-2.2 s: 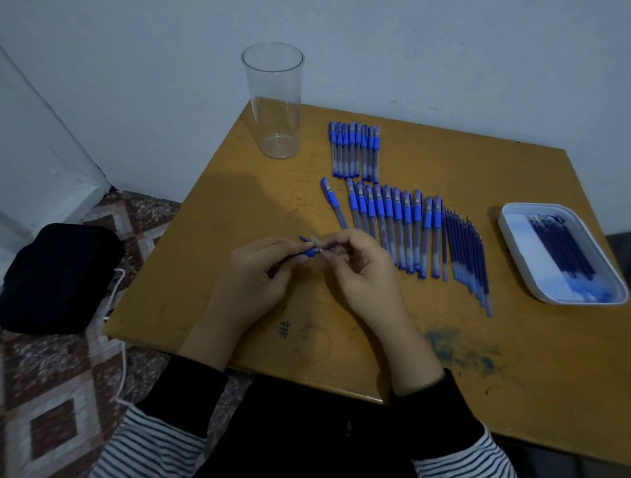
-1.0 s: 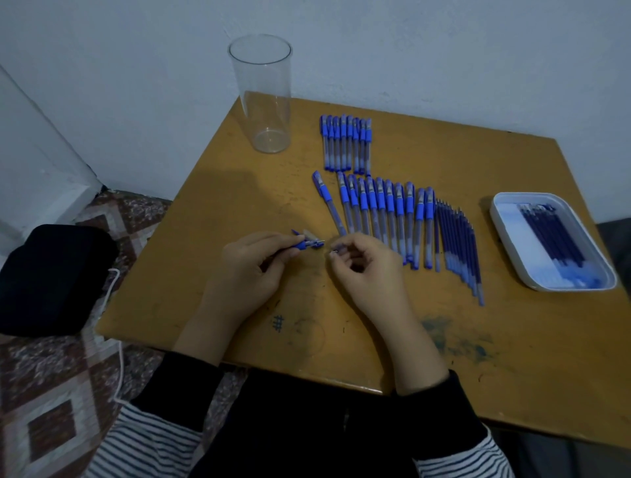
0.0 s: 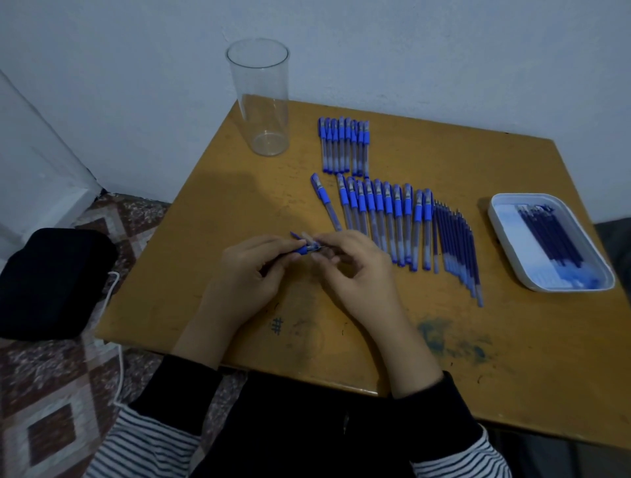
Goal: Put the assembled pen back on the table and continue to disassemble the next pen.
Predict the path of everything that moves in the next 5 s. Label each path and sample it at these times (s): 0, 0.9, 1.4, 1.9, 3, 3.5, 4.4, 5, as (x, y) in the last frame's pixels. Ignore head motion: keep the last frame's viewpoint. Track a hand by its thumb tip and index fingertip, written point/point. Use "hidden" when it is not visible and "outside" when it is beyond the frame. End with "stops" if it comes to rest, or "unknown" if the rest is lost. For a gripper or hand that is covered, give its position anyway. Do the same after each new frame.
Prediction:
blue gel pen barrel: (286, 254) (280, 248) (329, 237) (417, 242) (446, 248) (450, 250) (447, 250) (447, 245)
blue ink refill: (318, 247) (359, 219) (478, 248) (486, 272) (498, 271) stops
blue ink refill: hidden hidden hidden hidden hidden (542, 229) (534, 224) (532, 219)
left hand: (292, 254)/(299, 239) (291, 246)/(294, 231) (332, 236)/(338, 220) (424, 239)/(433, 221) (454, 244)/(461, 225) (456, 246)/(466, 227) (453, 247)/(462, 228) (452, 242)/(460, 222)
right hand: (319, 252)/(316, 236) (392, 217)/(397, 205) (486, 237)/(491, 214) (495, 249)/(486, 234) (556, 255)/(550, 246) (543, 251)/(538, 242) (540, 245)/(527, 236) (516, 230)/(526, 218)

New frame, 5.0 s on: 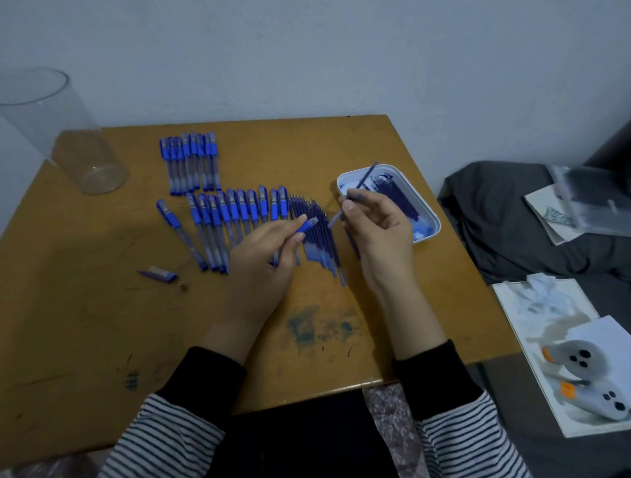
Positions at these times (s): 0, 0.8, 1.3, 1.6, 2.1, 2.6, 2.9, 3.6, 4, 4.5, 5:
blue gel pen barrel: (293, 238) (287, 238) (284, 236) (269, 242) (222, 251) (168, 276) (126, 295) (121, 310) (119, 312) (123, 314) (127, 319)
small metal pen tip: (183, 288) (183, 288) (183, 288) (183, 288) (183, 288) (183, 288) (183, 288) (182, 284) (169, 278) (165, 283) (166, 292)
blue ink refill: (353, 193) (356, 188) (327, 200) (305, 209) (248, 220) (197, 249) (155, 268) (149, 284) (153, 284) hidden hidden
left hand: (296, 233)/(298, 212) (292, 232)/(292, 212) (289, 230)/(288, 209) (275, 234)/(274, 213) (223, 244)/(219, 224) (168, 272)/(165, 252) (129, 294)/(126, 272) (124, 308)/(124, 286) (123, 308)/(125, 287) (125, 312)/(128, 289) (131, 315)/(136, 293)
right hand: (345, 206)/(348, 194) (337, 206)/(341, 197) (322, 210)/(325, 196) (305, 216)/(311, 198) (258, 224)/(251, 215) (215, 253)/(202, 233) (203, 277)/(187, 267) (179, 287)/(179, 280) (174, 284)/(164, 272) (169, 290)/(157, 277) (161, 293)/(156, 294)

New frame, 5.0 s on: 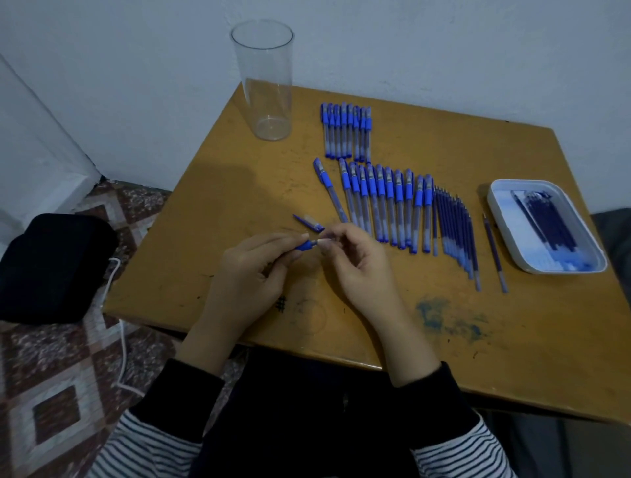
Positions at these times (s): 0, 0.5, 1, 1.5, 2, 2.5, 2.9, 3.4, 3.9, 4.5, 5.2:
blue gel pen barrel: (290, 252) (288, 251) (291, 255) (292, 255) (284, 242) (272, 236) (265, 233) (269, 234) (275, 237) (272, 237) (279, 223)
clear pen cap with blue clip: (310, 222) (310, 222) (310, 222) (310, 222) (310, 222) (312, 222) (312, 211) (319, 221) (307, 220) (300, 221) (309, 204)
small metal pen tip: (323, 240) (322, 239) (322, 245) (320, 246) (310, 231) (299, 223) (292, 218) (297, 221) hidden hidden hidden
left hand: (292, 250)/(303, 233) (293, 249)/(300, 231) (293, 253)/(303, 234) (295, 254)/(305, 235) (283, 241)/(290, 226) (273, 238)/(279, 221) (269, 234)/(274, 217) (271, 235)/(279, 219) (274, 237)/(280, 219) (266, 239)/(276, 216) (277, 226)/(282, 202)
right hand: (322, 240)/(317, 239) (324, 242)/(320, 231) (328, 235)/(321, 238) (323, 243)/(320, 239) (332, 226)/(330, 216) (311, 223)/(316, 212) (321, 217)/(318, 205) (334, 213)/(322, 199) (314, 220)/(318, 211) (307, 224)/(308, 217) (314, 206)/(315, 196)

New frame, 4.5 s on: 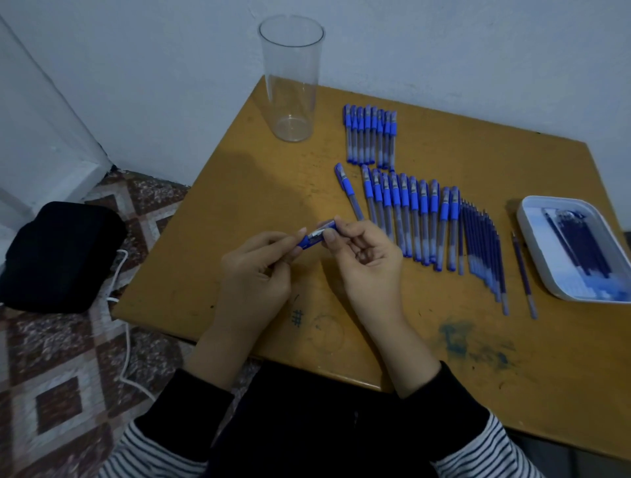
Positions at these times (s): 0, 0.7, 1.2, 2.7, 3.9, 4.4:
blue gel pen barrel: (294, 249) (304, 235) (337, 181) (357, 201) stops
clear pen cap with blue clip: (321, 233) (333, 214) (335, 153) (338, 171) stops
blue gel pen barrel: (392, 140) (392, 140) (392, 140) (392, 140) (401, 149) (375, 168)
clear pen cap with blue clip: (393, 118) (393, 118) hidden hidden (402, 120) (381, 123)
left hand: (285, 248)/(297, 226) (298, 236)/(304, 212) (308, 183)/(307, 158) (328, 170)/(325, 146) (350, 150)/(354, 135) (365, 153)/(367, 128)
right hand: (330, 236)/(331, 229) (338, 217)/(339, 207) (336, 147)/(333, 139) (363, 140)/(359, 133) (397, 153)/(398, 140) (384, 183)/(383, 158)

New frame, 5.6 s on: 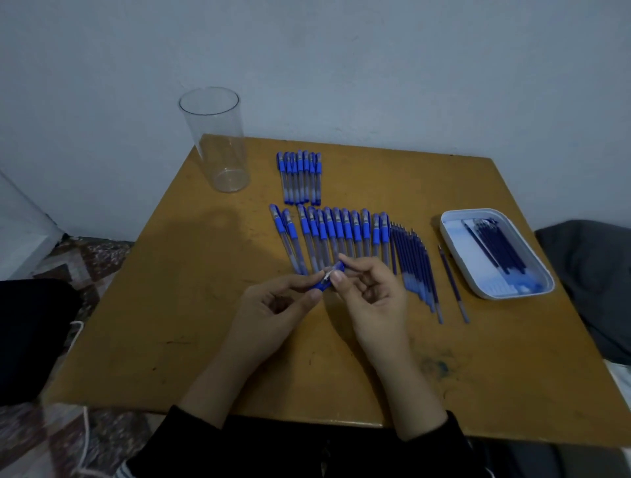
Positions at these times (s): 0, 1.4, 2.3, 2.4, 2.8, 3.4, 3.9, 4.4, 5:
blue gel pen barrel: (314, 290) (283, 294) (288, 310) (293, 314) (293, 312) (293, 312) (293, 314) (294, 314) (284, 307)
clear pen cap with blue clip: (333, 273) (325, 305) hidden hidden hidden hidden hidden hidden (324, 303)
small metal pen tip: hidden (313, 278) (319, 302) (321, 305) (324, 304) (320, 304) (326, 306) (328, 306) (335, 312)
left hand: (318, 294)/(323, 277) (295, 292)/(293, 268) (300, 308)/(304, 293) (302, 312)/(307, 297) (298, 309)/(304, 294) (298, 310)/(304, 295) (300, 311)/(305, 298) (300, 312)/(304, 299) (296, 305)/(297, 290)
right hand: (337, 274)/(339, 262) (327, 305)/(327, 295) (327, 304)/(327, 285) (325, 306)/(322, 300) (321, 309)/(322, 294) (321, 309)/(319, 301) (320, 314)/(318, 298) (322, 310)/(320, 302) (335, 316)/(333, 309)

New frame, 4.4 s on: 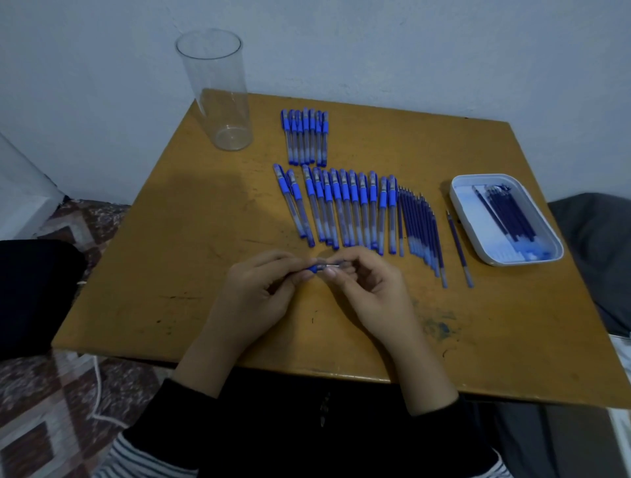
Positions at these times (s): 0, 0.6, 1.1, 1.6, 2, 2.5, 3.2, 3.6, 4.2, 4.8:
blue gel pen barrel: (298, 271) (288, 265) (289, 266) (292, 266) (289, 262) (307, 239) (322, 213) (321, 213) (375, 219) (440, 243)
blue ink refill: hidden (321, 256) (323, 258) (332, 258) (347, 244) (420, 214) (448, 243) (442, 246) (460, 260) (460, 260)
left hand: (304, 271)/(308, 258) (299, 264)/(301, 249) (301, 267)/(304, 251) (301, 266)/(302, 252) (297, 262)/(299, 249) (318, 239)/(322, 224) (336, 210)/(339, 198) (333, 211)/(337, 198) (393, 218)/(389, 202) (457, 249)/(457, 220)
right hand: (326, 270)/(324, 262) (338, 276)/(337, 269) (336, 279)/(333, 268) (350, 259)/(344, 250) (377, 243)/(386, 222) (439, 212)/(446, 194) (454, 222)/(442, 208) (442, 225)/(436, 212) (504, 219)/(495, 203) (508, 237)/(501, 218)

